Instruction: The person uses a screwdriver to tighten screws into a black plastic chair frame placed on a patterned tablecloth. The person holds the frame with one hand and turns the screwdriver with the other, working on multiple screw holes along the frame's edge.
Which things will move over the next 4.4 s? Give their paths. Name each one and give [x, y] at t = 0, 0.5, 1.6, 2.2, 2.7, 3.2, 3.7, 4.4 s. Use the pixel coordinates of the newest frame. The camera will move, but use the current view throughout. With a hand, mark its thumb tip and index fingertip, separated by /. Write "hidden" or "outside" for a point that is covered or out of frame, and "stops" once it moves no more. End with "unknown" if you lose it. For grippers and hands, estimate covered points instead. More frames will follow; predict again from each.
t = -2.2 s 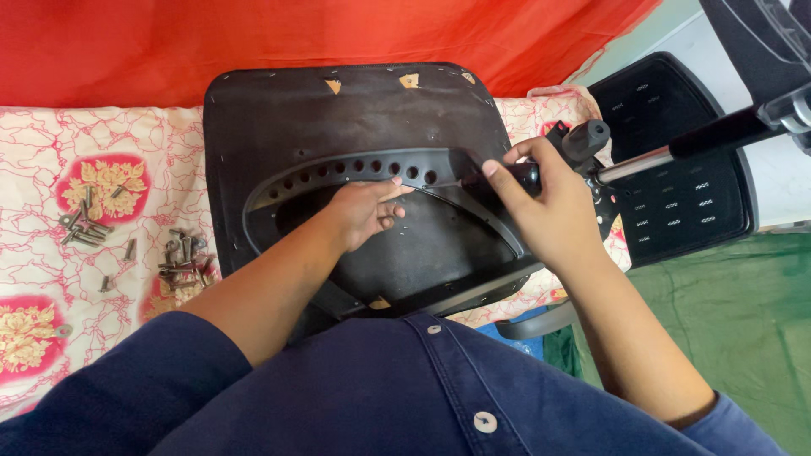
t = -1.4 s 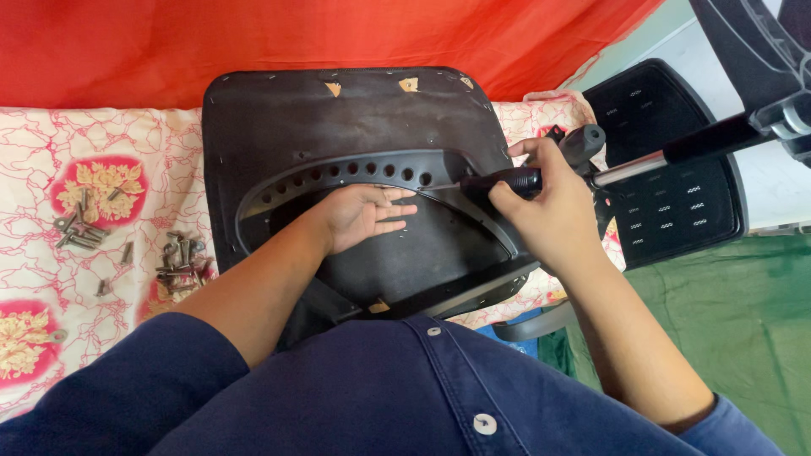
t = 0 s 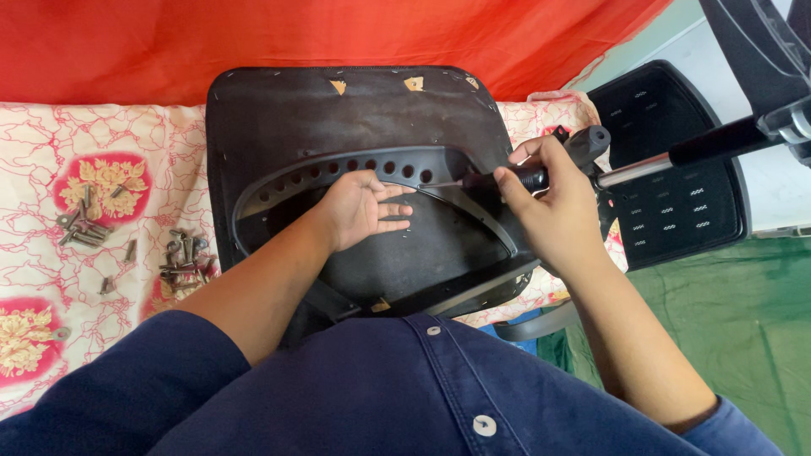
right hand: [502, 179]/[517, 165] [506, 169]/[510, 175] [499, 189]/[516, 161] [501, 178]/[532, 153] [497, 173]/[512, 178] [484, 197]/[521, 160] [483, 191]/[496, 146] [499, 209]/[515, 167]

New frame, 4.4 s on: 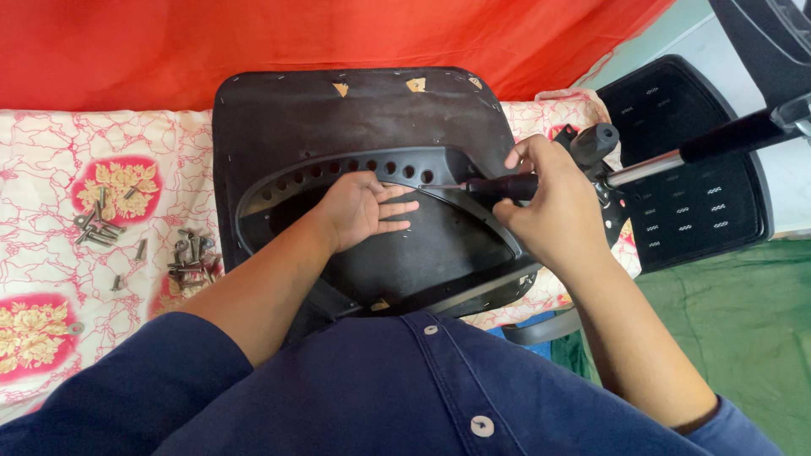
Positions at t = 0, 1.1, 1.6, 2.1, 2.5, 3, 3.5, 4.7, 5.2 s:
black-handled screwdriver: [487, 187] [486, 189] [483, 185] [483, 183] [477, 176] [479, 181] [478, 176] [479, 177] [469, 174]
black plastic armrest frame with holes: [362, 163] [360, 159] [358, 158] [359, 157] [357, 156] [357, 153] [357, 154] [356, 154] [345, 157]
left hand: [379, 186]/[406, 186] [376, 170]/[401, 179] [374, 169]/[399, 180] [374, 168]/[400, 179] [372, 168]/[399, 177] [371, 167]/[398, 175] [371, 169]/[399, 174] [369, 170]/[396, 174] [375, 164]/[386, 176]
right hand: [501, 207]/[517, 165] [500, 206]/[507, 174] [498, 201]/[506, 169] [496, 198]/[506, 169] [490, 194]/[485, 155] [490, 197]/[509, 153] [493, 179]/[518, 155] [487, 192]/[500, 143] [476, 178]/[493, 140]

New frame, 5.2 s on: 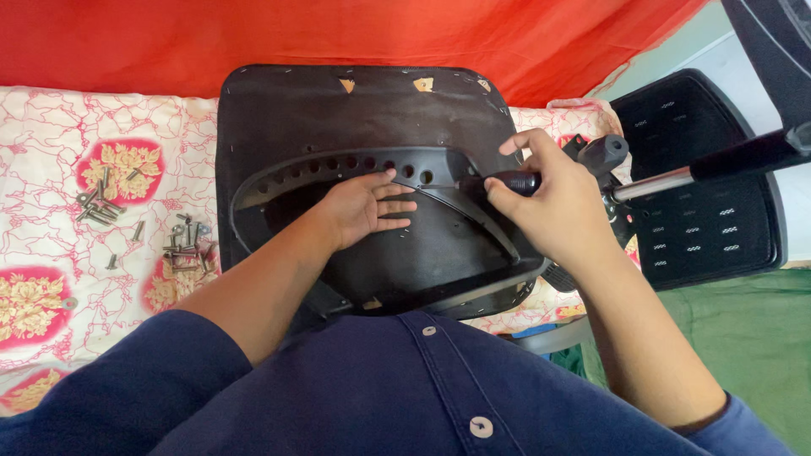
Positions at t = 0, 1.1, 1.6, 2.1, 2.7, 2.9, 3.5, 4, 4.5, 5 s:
black-handled screwdriver: [484, 185] [453, 191] [454, 190] [458, 193] [466, 201] [464, 201] [457, 212] [444, 239] [467, 224] [428, 210]
left hand: [389, 170]/[399, 183] [380, 172]/[383, 184] [378, 174]/[383, 185] [378, 181]/[379, 189] [377, 180]/[381, 186] [374, 181]/[367, 182] [376, 231]/[370, 210] [387, 241]/[379, 233] [375, 236]/[374, 217] [306, 196]/[301, 160]
right hand: [491, 189]/[509, 152] [448, 199]/[473, 191] [457, 211]/[471, 174] [474, 214]/[474, 176] [485, 221]/[476, 190] [483, 222]/[476, 190] [473, 232]/[471, 200] [459, 258]/[458, 229] [480, 241]/[485, 217] [434, 183]/[452, 190]

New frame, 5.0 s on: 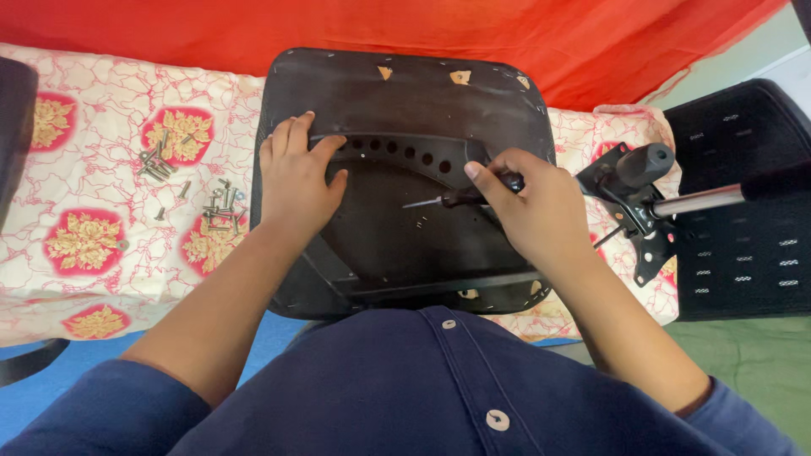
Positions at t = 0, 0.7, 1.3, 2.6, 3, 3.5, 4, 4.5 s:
black-handled screwdriver: [463, 198] [452, 160] [441, 151] [440, 153] [440, 151] [434, 157] [446, 150] [457, 153]
black plastic armrest frame with holes: [384, 146] [393, 141] stops
left hand: [342, 177]/[341, 141] [377, 168]/[360, 129] [385, 162]/[370, 130] stops
right hand: [471, 170]/[489, 180] [461, 153]/[465, 152] [447, 152]/[457, 151] [451, 150]/[459, 150] [452, 149]/[460, 150] [444, 146]/[449, 148] [462, 136]/[465, 143] [485, 124]/[476, 147]

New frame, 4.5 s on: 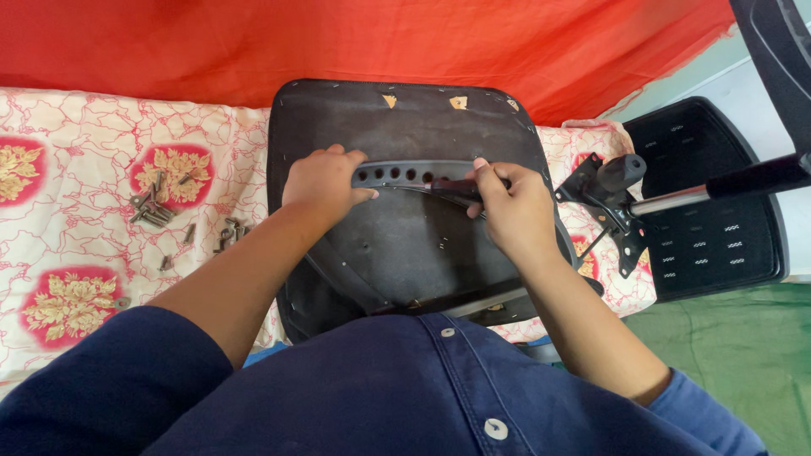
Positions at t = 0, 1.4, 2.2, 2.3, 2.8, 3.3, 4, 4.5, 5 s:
black-handled screwdriver: [450, 189] [435, 206] [430, 198] [427, 196] [432, 196] [437, 202] [430, 193] [423, 190] [436, 185]
right hand: [477, 161]/[468, 182] [437, 233]/[447, 200] [423, 209]/[449, 196] [435, 179]/[444, 184] [425, 213]/[454, 184] [440, 214]/[468, 195] [444, 183]/[459, 185] [436, 187]/[465, 190] [441, 187]/[466, 166]

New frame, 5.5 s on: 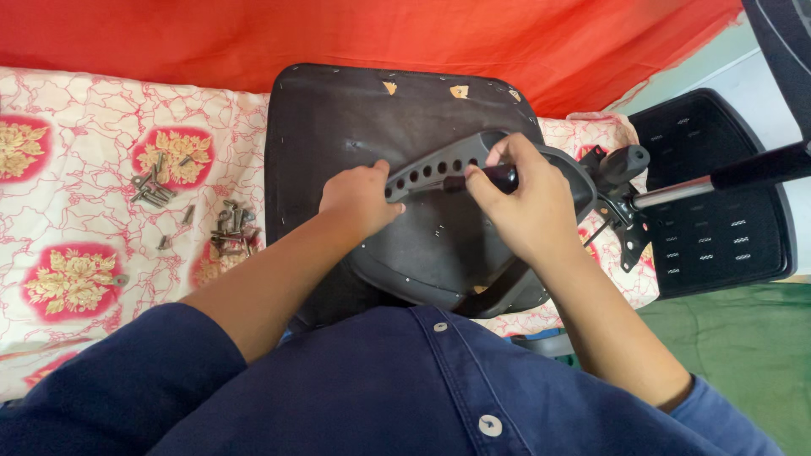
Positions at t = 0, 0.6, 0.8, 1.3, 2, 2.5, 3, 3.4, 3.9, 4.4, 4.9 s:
right hand: [467, 171]/[497, 166] [472, 174]/[487, 178] [477, 182]/[488, 184] [480, 175]/[501, 173] [472, 189]/[507, 165] [477, 194]/[506, 164] [480, 204]/[506, 167] [481, 187]/[502, 165] [491, 171]/[502, 166] [488, 174]/[505, 166] [489, 184]/[511, 174]

